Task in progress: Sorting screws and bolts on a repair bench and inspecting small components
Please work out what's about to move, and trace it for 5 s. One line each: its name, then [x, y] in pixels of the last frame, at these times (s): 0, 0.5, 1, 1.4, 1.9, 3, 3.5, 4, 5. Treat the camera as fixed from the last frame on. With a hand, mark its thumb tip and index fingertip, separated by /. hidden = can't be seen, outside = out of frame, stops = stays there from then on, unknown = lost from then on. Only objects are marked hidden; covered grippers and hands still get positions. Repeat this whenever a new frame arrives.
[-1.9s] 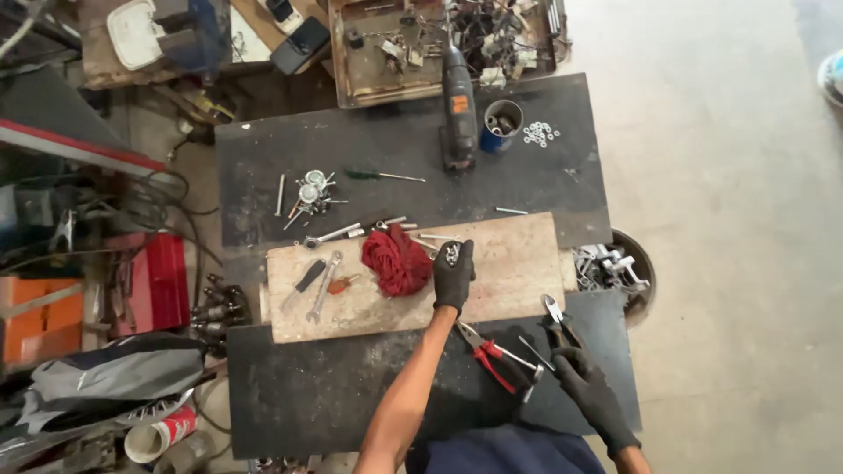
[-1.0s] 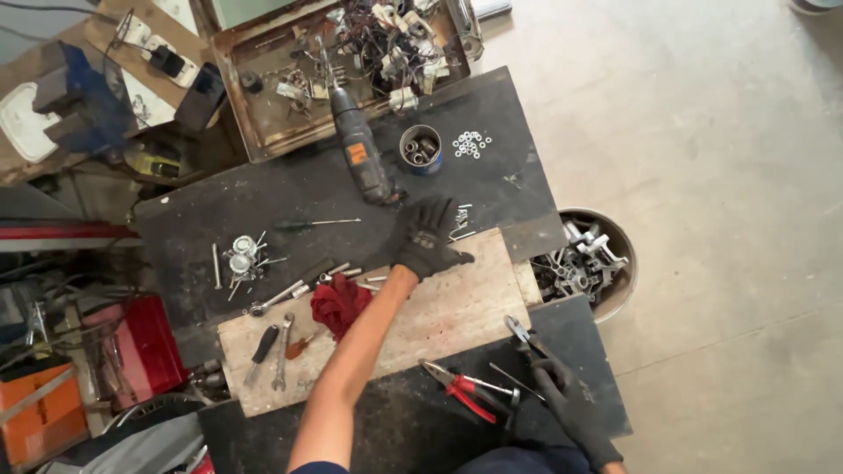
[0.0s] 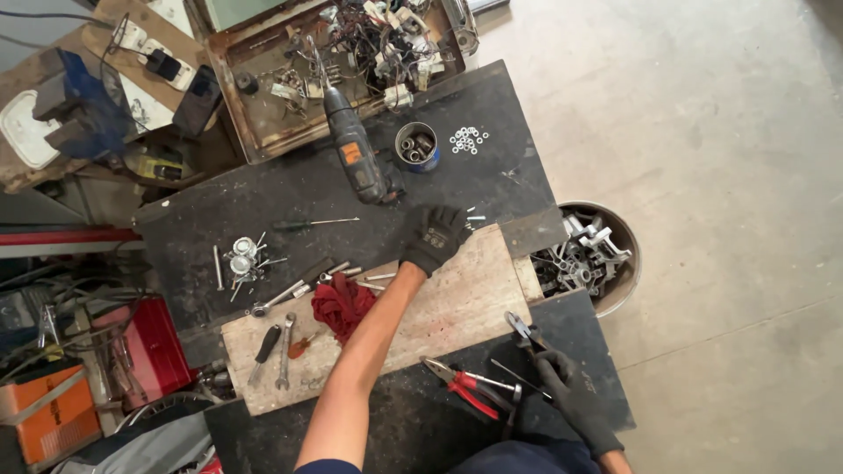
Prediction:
bunch of long screws: [472, 219] [461, 218] [444, 220] [451, 220] [454, 220] [442, 224] [431, 228] [434, 228] [439, 228]
left hand: [468, 230]/[465, 216] [468, 233]/[453, 201] [440, 243]/[428, 222] [453, 239]/[443, 202] [464, 242]/[444, 200] [457, 235]/[429, 203] [447, 246]/[420, 217] [422, 249]/[411, 223] [367, 462]/[365, 453]
right hand: [540, 362]/[532, 363] [519, 289]/[516, 288] [461, 219]/[457, 204] [450, 197]/[442, 184] [468, 198]/[463, 188] [452, 214]/[451, 209] [434, 220]/[423, 207] [412, 235]/[403, 206] [501, 360]/[502, 349]

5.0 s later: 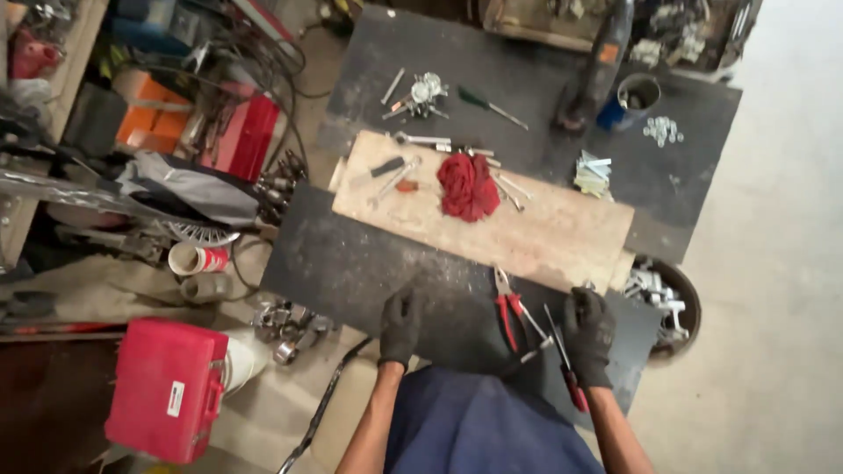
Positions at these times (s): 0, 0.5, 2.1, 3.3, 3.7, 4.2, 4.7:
red-handled pliers: [507, 305] [501, 290] [542, 246] [546, 239] [544, 235] [652, 179] [657, 184]
ratchet wrench with extension bar: [541, 344] [541, 344] [541, 344] [478, 231] [522, 138] [502, 141] [502, 141]
red rag: [468, 186] [468, 186] [468, 186] [468, 186] [468, 186] [460, 175] [275, 222]
left hand: [418, 287]/[411, 286] [439, 345]/[433, 344] [495, 291]/[497, 283] [472, 222]/[477, 240] [527, 128]/[522, 143] [469, 195]/[451, 168] [282, 234]/[256, 214]
right hand: [569, 297]/[575, 291] [492, 313]/[509, 285] [596, 227]/[592, 226] [550, 282]/[562, 265] [546, 255]/[558, 230] [635, 191]/[660, 181] [562, 348]/[571, 340]

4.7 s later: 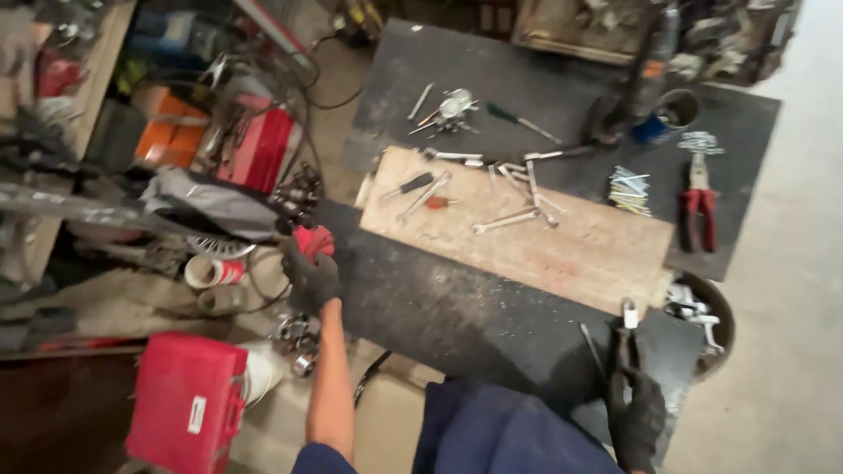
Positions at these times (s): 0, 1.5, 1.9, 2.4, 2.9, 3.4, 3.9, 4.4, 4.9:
red rag: [312, 244] [521, 334] [419, 329] [439, 295] [465, 282] [594, 329] [653, 320] [569, 318] [554, 337]
dark-handled cutting pliers: [628, 340] [628, 340] [628, 340] [646, 336] [682, 382] outside outside outside outside
red-handled screwdriver: [594, 353] [594, 353] [594, 353] [630, 356] [678, 449] outside outside outside outside
left hand: [321, 256]/[295, 237] [526, 358]/[524, 337] [436, 353]/[422, 332] [429, 304]/[433, 289] [492, 295]/[468, 272] [608, 364]/[620, 335] [664, 351]/[681, 341] [577, 345]/[599, 338] [566, 358]/[564, 333]
right hand: [613, 375]/[623, 366] [613, 399]/[631, 371] [624, 391]/[652, 364] [633, 374]/[653, 338] [671, 423]/[679, 385] outside outside outside outside

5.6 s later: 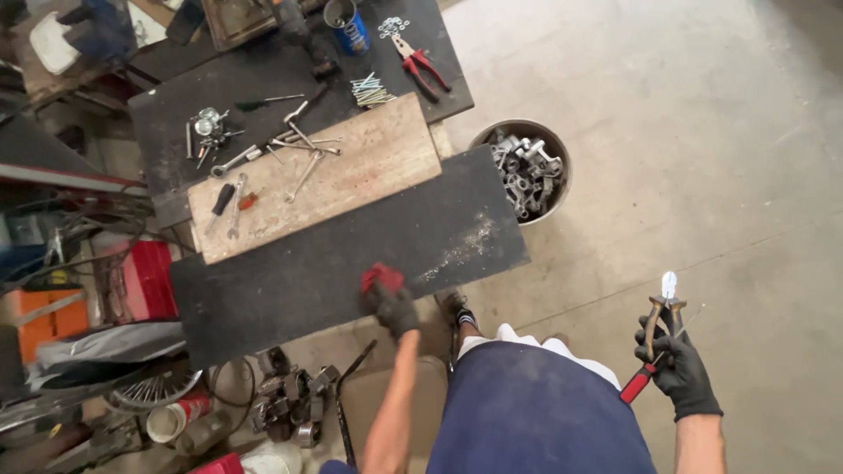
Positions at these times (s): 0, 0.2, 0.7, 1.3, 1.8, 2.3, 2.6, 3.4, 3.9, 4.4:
red rag: [382, 280] [447, 253] [494, 214] [405, 255] [521, 243] [488, 251] [443, 246] [478, 256] [379, 257] [325, 246]
dark-handled cutting pliers: [665, 309] [674, 312] [674, 336] [730, 361] [766, 417] [727, 465] outside outside [705, 469] [697, 436]
red-handled screwdriver: [647, 373] [651, 374] [638, 395] [697, 421] [719, 471] outside outside outside outside outside
left hand: [400, 287]/[375, 276] [455, 268]/[438, 243] [496, 224]/[499, 210] [409, 262]/[403, 248] [524, 256]/[529, 253] [488, 262]/[500, 238] [452, 255]/[440, 241] [482, 258]/[476, 257] [391, 264]/[364, 251] [362, 259]/[320, 240]
right hand: [654, 343]/[654, 306] [661, 346]/[663, 304] [653, 370]/[662, 329] [711, 399]/[712, 355] [737, 452]/[747, 407] outside/[708, 456] outside/[722, 473] outside outside/[697, 449] outside/[691, 426]

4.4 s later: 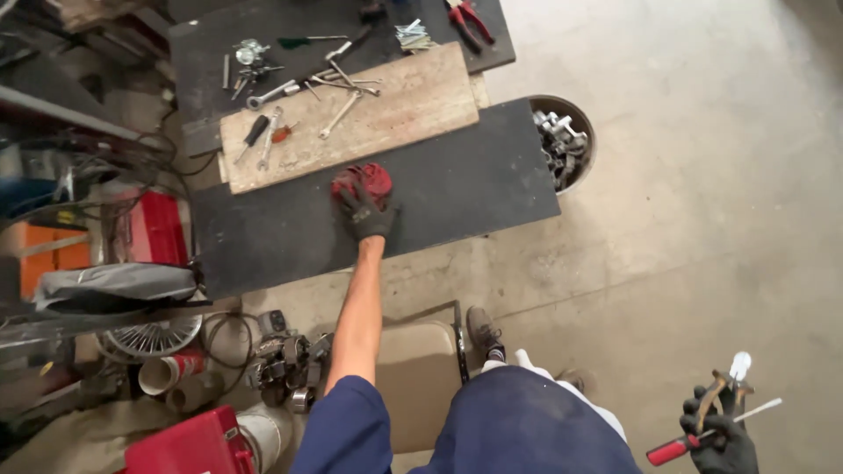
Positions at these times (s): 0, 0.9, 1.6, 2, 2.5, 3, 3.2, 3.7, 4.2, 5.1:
red rag: [362, 184] [606, 248] [639, 235] [695, 222] [693, 274] [510, 354] [504, 344] [442, 365] [441, 336] [312, 214]
dark-handled cutting pliers: [728, 386] [747, 447] [764, 453] [762, 445] [767, 453] [761, 456] [733, 437] [638, 269] [464, 146] [440, 151]
red-handled screwdriver: [693, 440] outside outside outside outside outside [685, 469] [634, 325] [533, 152] [512, 142]
left hand: [397, 203]/[359, 178] [616, 219]/[614, 222] [645, 222]/[640, 239] [705, 202]/[704, 189] [702, 143]/[729, 131] [544, 335]/[532, 329] [523, 333]/[504, 327] [445, 338]/[443, 344] [430, 314]/[440, 326] [313, 215]/[314, 217]
right hand: [705, 423]/[720, 379] [714, 465]/[733, 429] [723, 465]/[746, 441] [722, 464]/[743, 439] [733, 473]/[753, 438] [732, 462]/[746, 437] [704, 453]/[723, 419] [634, 303]/[626, 261] [495, 162]/[468, 140] unknown

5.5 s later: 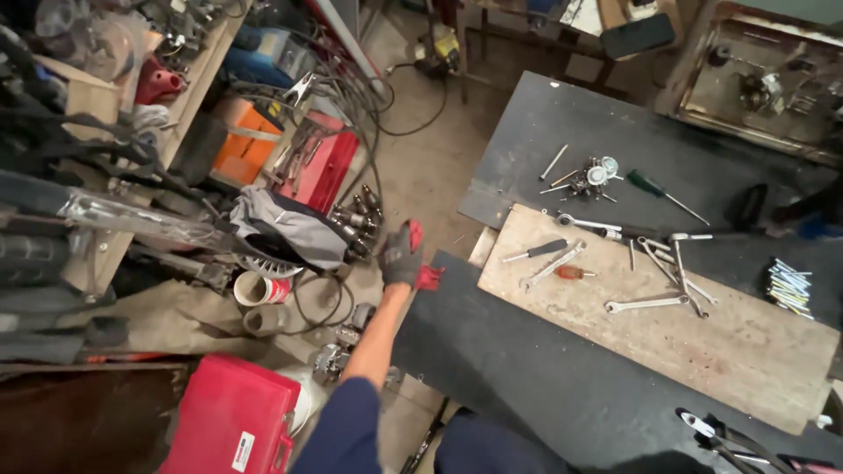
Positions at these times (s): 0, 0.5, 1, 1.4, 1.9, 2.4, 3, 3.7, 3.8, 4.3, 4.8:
red rag: [420, 259] [432, 331] [434, 313] [552, 262] [712, 220] [709, 226] stops
small metal carburetor assembly: [595, 176] [595, 176] [595, 176] [595, 176] [595, 176] [580, 171] [638, 164] [601, 356] [591, 363] [609, 387] [596, 384]
left hand: [423, 248]/[410, 229] [440, 330]/[435, 311] [438, 311]/[430, 296] [566, 287]/[566, 254] [555, 276]/[555, 266] [502, 284]/[504, 277] [470, 274]/[471, 267] [549, 352]/[541, 340] [569, 363]/[560, 353] [565, 371]/[560, 359] [576, 379]/[564, 376]

